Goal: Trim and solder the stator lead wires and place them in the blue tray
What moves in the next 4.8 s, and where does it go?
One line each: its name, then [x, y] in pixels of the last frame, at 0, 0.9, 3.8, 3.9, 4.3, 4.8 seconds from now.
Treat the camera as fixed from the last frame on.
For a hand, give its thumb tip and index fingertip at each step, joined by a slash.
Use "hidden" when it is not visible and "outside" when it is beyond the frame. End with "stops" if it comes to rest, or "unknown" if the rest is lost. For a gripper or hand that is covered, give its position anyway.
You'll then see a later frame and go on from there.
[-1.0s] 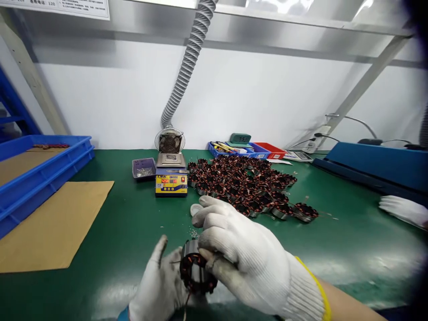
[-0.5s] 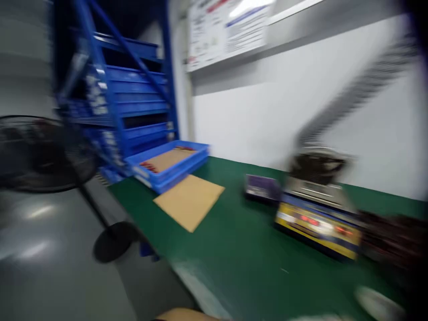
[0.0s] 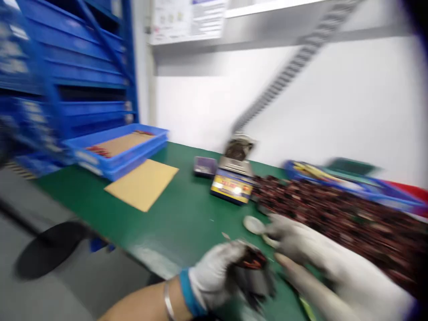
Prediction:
copper-wound stator with lead wires: [253, 275] [225, 235] [254, 255] [249, 265] [244, 284] [259, 283]
left hand: [252, 250]/[263, 260] [243, 246]/[219, 219] [237, 246]/[231, 230] [240, 244]/[239, 236] [243, 218]/[247, 228] [251, 249]/[232, 251]
right hand: [263, 245]/[266, 247] [251, 240]/[246, 237] [243, 271]/[251, 238] [245, 289]/[243, 246] [246, 318]/[240, 264] [255, 317]/[256, 269]

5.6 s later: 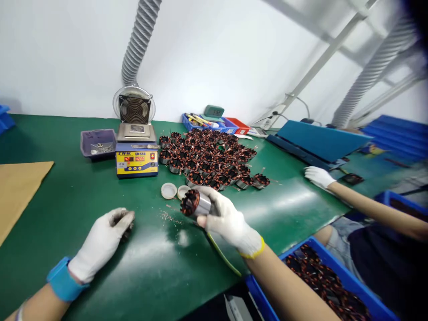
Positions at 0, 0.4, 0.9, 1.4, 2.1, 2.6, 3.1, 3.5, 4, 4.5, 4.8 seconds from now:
copper-wound stator with lead wires: [195, 203] [183, 189] [177, 186] [175, 180] [143, 110] [141, 105] [138, 108] [151, 171] [149, 236] [152, 251] [155, 262]
green-handled wire cutters: [214, 241] [214, 241] [214, 241] [214, 241] [214, 241] [214, 241] [214, 241] [214, 241] [214, 241] [216, 230] [220, 243]
left hand: [139, 213]/[135, 221] [140, 225]/[140, 225] [140, 224]/[141, 224] [139, 224]/[139, 221] [137, 221]/[141, 216] [141, 217]/[144, 214] [141, 217]/[143, 216] [146, 227]/[140, 198] [165, 244]/[153, 220] [153, 270]/[160, 231] [148, 281]/[165, 241]
right hand: [195, 222]/[191, 192] [180, 196]/[180, 180] [175, 190]/[176, 179] [178, 188]/[172, 177] [148, 121]/[140, 109] [138, 107]/[146, 108] [130, 105]/[138, 109] [141, 181]/[146, 159] [213, 273]/[214, 212] [228, 234]/[223, 225] [231, 259]/[207, 227]

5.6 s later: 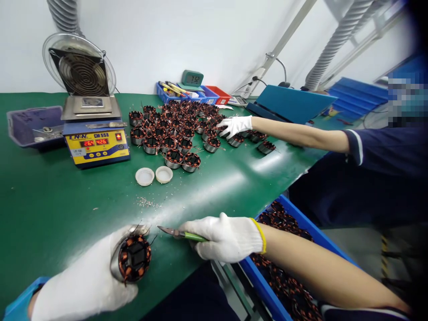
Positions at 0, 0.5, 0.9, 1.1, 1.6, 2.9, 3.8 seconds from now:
copper-wound stator with lead wires: [132, 259] [134, 257] [134, 255] [134, 255] [135, 255] [126, 238] [114, 233]
green-handled wire cutters: [187, 235] [184, 233] [183, 232] [183, 233] hidden [177, 236] [169, 235]
left hand: [123, 280]/[145, 231] [129, 284]/[151, 225] [131, 283]/[152, 225] [131, 281]/[151, 224] [129, 281]/[148, 223] [136, 246]/[130, 220] [132, 233]/[103, 215]
right hand: [201, 253]/[181, 243] [197, 250]/[175, 230] stops

